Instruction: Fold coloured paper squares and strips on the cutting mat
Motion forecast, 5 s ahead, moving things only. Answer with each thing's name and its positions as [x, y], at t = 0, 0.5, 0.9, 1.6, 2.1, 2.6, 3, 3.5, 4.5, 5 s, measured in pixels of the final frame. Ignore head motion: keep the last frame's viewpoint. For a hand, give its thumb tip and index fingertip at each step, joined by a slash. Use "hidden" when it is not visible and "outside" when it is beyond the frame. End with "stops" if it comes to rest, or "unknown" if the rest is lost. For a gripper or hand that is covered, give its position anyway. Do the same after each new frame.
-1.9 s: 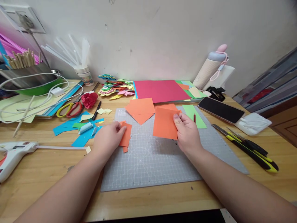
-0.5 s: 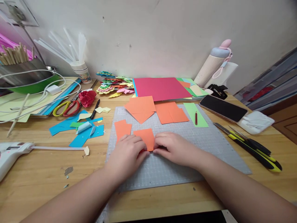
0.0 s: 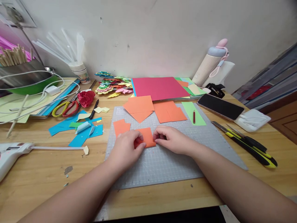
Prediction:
left hand: [144, 144]/[143, 145] [144, 143]/[146, 146] [147, 146]/[153, 148] [144, 146]/[155, 147] [146, 145]/[151, 147] [140, 142]/[137, 147] [145, 151]/[149, 146] [142, 163]/[147, 153] [145, 150]/[143, 154] [138, 148]/[140, 151]
right hand: [157, 140]/[156, 142] [164, 142]/[152, 147] [166, 140]/[154, 146] [166, 137]/[155, 143] [160, 147]/[160, 152] [160, 149]/[162, 154] [159, 148]/[162, 153] [160, 150]/[163, 156] [150, 149]/[153, 152] [145, 150]/[148, 153]

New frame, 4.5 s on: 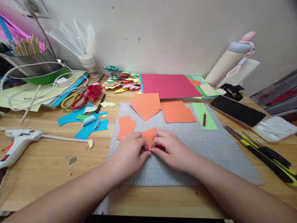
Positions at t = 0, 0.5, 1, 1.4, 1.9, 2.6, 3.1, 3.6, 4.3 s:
left hand: [148, 149]/[146, 153] [141, 146]/[144, 149] [142, 147]/[143, 149] [145, 149]/[144, 150] [144, 148]/[144, 151] [148, 148]/[145, 151] stops
right hand: [153, 148]/[156, 153] [148, 149]/[152, 152] [148, 150]/[151, 153] [148, 149]/[152, 152] [155, 146]/[157, 150] [154, 146]/[156, 150] [159, 160]/[155, 159] [147, 173]/[141, 163] [166, 169]/[156, 153]

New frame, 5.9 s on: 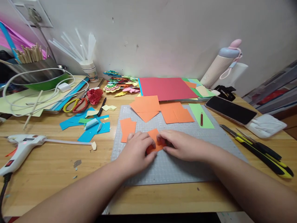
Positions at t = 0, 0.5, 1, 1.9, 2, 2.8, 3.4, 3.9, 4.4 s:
orange paper square: [155, 141] [161, 145] [157, 147] [155, 147] [156, 147] [155, 150] [159, 166] [167, 149] [160, 162]
left hand: [154, 152]/[153, 151] [159, 143]/[157, 148] [155, 139]/[154, 143] [154, 137]/[153, 142] [154, 137]/[152, 141] [156, 139]/[156, 142] [153, 154]/[153, 157] [142, 137]/[141, 138] [158, 150]/[155, 156]
right hand: [166, 147]/[162, 146] [170, 134]/[169, 138] [164, 138]/[166, 141] [163, 139]/[165, 141] [162, 139]/[164, 142] [162, 144]/[163, 146] [164, 155]/[166, 158] [172, 138]/[177, 140] [166, 150]/[165, 154]

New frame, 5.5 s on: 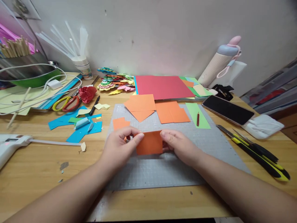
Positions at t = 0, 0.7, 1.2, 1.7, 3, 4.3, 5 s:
orange paper square: [149, 143] [151, 154] [152, 156] [153, 164] [157, 168] [157, 164] [154, 153]
left hand: [142, 134]/[142, 139] [145, 137]/[145, 137] [148, 140]/[147, 142] [151, 153]/[148, 162] [141, 158]/[141, 161] [147, 148]/[152, 145] [146, 142]/[146, 144]
right hand: [158, 131]/[158, 142] [156, 139]/[154, 137] [161, 142]/[153, 143] [158, 153]/[157, 157] [158, 150]/[163, 155] [153, 144]/[157, 146] [155, 140]/[151, 128]

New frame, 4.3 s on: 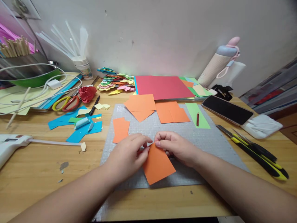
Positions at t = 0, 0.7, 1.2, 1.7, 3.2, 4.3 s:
orange paper square: [157, 164] [155, 153] [157, 149] [158, 149] [153, 138] [164, 120]
left hand: [148, 148]/[152, 145] [146, 141]/[146, 144] [146, 145]/[147, 141] [145, 145]/[148, 137] [140, 131]/[136, 141] [116, 114]/[111, 125]
right hand: [154, 143]/[158, 146] [156, 140]/[152, 128] [159, 134]/[158, 133] [168, 137]/[166, 138] [160, 130]/[161, 136] [169, 118]/[170, 127]

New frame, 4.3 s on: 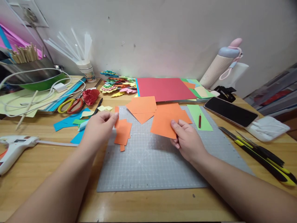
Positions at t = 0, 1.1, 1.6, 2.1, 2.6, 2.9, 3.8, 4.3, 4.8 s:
orange paper square: [165, 123] [175, 114] [172, 114] stops
narrow orange paper strip: [116, 116] [119, 131] stops
orange paper rectangle: [142, 105] [142, 105] [142, 104] [148, 123] [153, 160] [154, 152] [152, 142] stops
left hand: [119, 116]/[114, 127] [143, 135]/[141, 144] [144, 136]/[140, 146] [135, 127]/[127, 116] [140, 145]/[150, 146] [149, 149]/[150, 153] [146, 145]/[147, 148] [142, 145]/[145, 146] [139, 142]/[144, 144]
right hand: [171, 121]/[172, 129] [187, 116]/[187, 114] [153, 105]/[156, 100] [163, 121]/[163, 114] [164, 170]/[167, 177] [159, 155]/[162, 161] [153, 152]/[150, 151] [156, 159]/[148, 156] [159, 157]/[148, 154]

